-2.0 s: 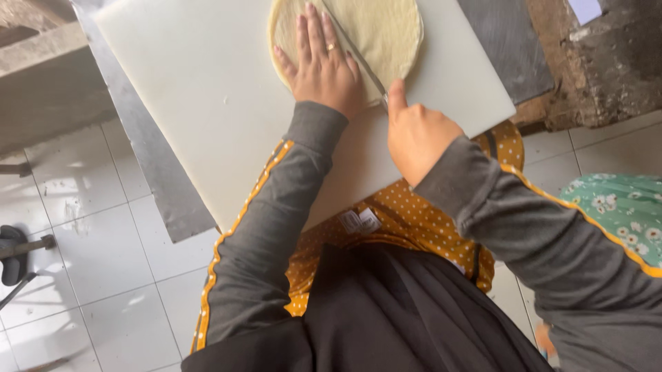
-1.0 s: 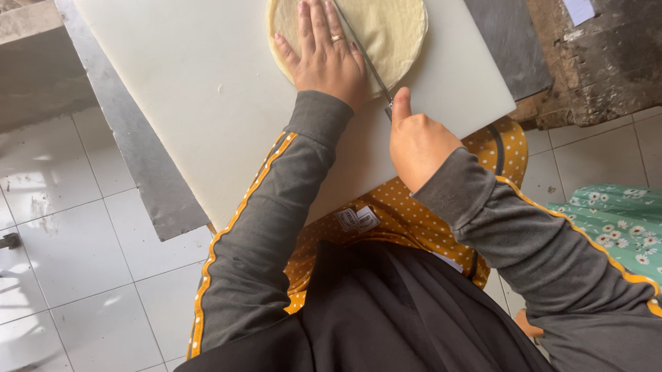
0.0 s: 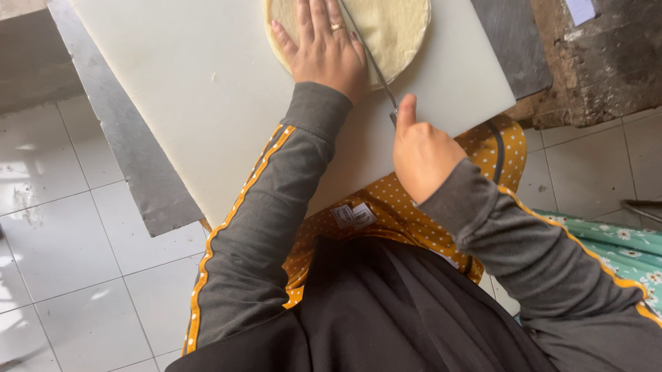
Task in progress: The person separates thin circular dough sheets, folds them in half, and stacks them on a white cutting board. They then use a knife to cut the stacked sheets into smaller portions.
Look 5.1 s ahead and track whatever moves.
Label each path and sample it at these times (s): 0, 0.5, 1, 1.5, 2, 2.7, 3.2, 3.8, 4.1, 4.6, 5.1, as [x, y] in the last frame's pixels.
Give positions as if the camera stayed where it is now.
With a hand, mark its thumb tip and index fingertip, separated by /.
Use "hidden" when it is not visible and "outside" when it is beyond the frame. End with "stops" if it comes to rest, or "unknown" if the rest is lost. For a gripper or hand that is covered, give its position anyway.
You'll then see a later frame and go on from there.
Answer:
knife with wooden handle: [387, 89] [402, 102] [539, 76] outside outside stops
half-circle stack of dough sheets: [290, 21] [290, 21] [290, 21] [321, 63] [335, 37] outside [398, 4] [385, 7] [383, 12] [387, 7] [337, 32]
half-circle stack of dough sheets: [393, 26] [393, 26] [393, 26] [393, 26] [393, 26] [393, 26] [393, 26] [393, 26] [387, 21] [391, 15] [338, 37]
left hand: [348, 37]/outside [350, 35]/outside outside [307, 1]/outside [319, 0]/outside [404, 108]/[394, 106] [403, 89]/[404, 104] [408, 92]/[404, 124] [403, 96]/[389, 127] [392, 52]/outside [286, 50]/[269, 20]
right hand: [415, 141]/[420, 96] [440, 156]/[438, 111] [552, 146]/[568, 102] [496, 19]/outside [392, 64]/outside outside outside outside outside outside outside

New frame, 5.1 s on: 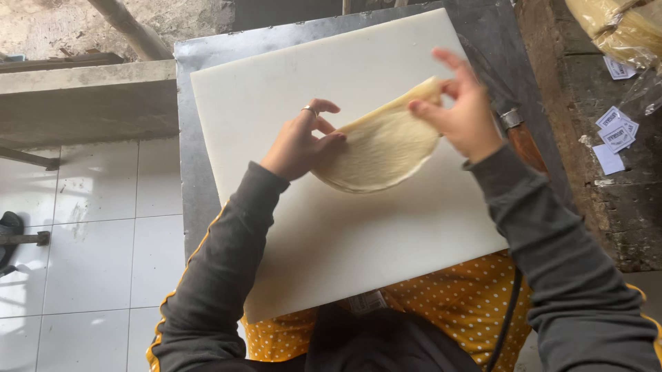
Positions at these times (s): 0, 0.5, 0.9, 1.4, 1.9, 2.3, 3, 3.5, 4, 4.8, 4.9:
knife with wooden handle: [508, 113] [508, 113] [514, 128] [553, 149] [429, 163] [422, 167] [420, 168] [417, 171] [418, 170] [408, 162] [403, 158]
half-circle stack of dough sheets: [381, 147] [372, 135] stops
half-circle stack of dough sheets: [381, 149] [368, 136] [368, 136] [368, 136] hidden hidden hidden hidden hidden hidden hidden
left hand: [341, 139]/[334, 115] [359, 154]/[348, 106] [370, 195]/[363, 127] [276, 95]/[313, 73] [301, 100]/[303, 95] [301, 100]/[304, 99] [302, 102]/[303, 101] [373, 158]/[349, 123] [394, 164]/[344, 118] [393, 157]/[348, 117] [394, 158]/[349, 118]
right hand: [414, 106]/[440, 49] [407, 105]/[432, 60] [512, 152]/[533, 130] [538, 186]/[568, 163] [457, 208]/[465, 181] [454, 211]/[463, 181] [450, 210]/[465, 190] [450, 213]/[457, 190] [448, 212]/[459, 191] [438, 201]/[455, 187] [432, 195]/[449, 182]

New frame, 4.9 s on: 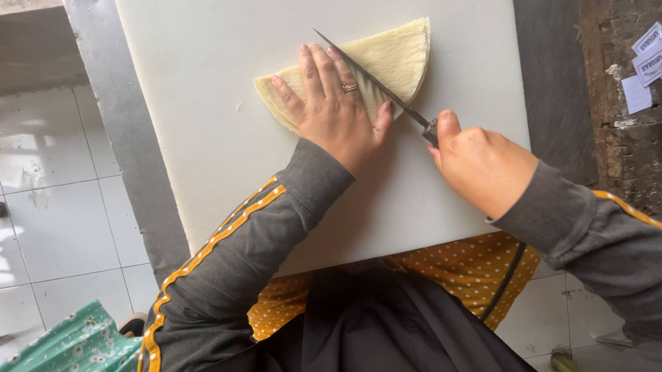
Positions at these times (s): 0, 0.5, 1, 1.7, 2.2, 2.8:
knife with wooden handle: [399, 103] [400, 102] [510, 222] [595, 100] outside [407, 129]
white cutting board: [333, 101] [333, 101] [333, 101] [349, 110] [363, 111] [365, 88]
left hand: [387, 104]/[328, 52] [390, 102]/[329, 50] [378, 97]/[335, 46] [231, 86]/[205, 56] [347, 194]/[325, 155] [187, 49]/[173, 36]
right hand: [433, 149]/[453, 130] [433, 149]/[451, 127] [538, 277]/[554, 252] [526, 164]/[520, 149] [497, 61]/[498, 47] [444, 185]/[454, 149]

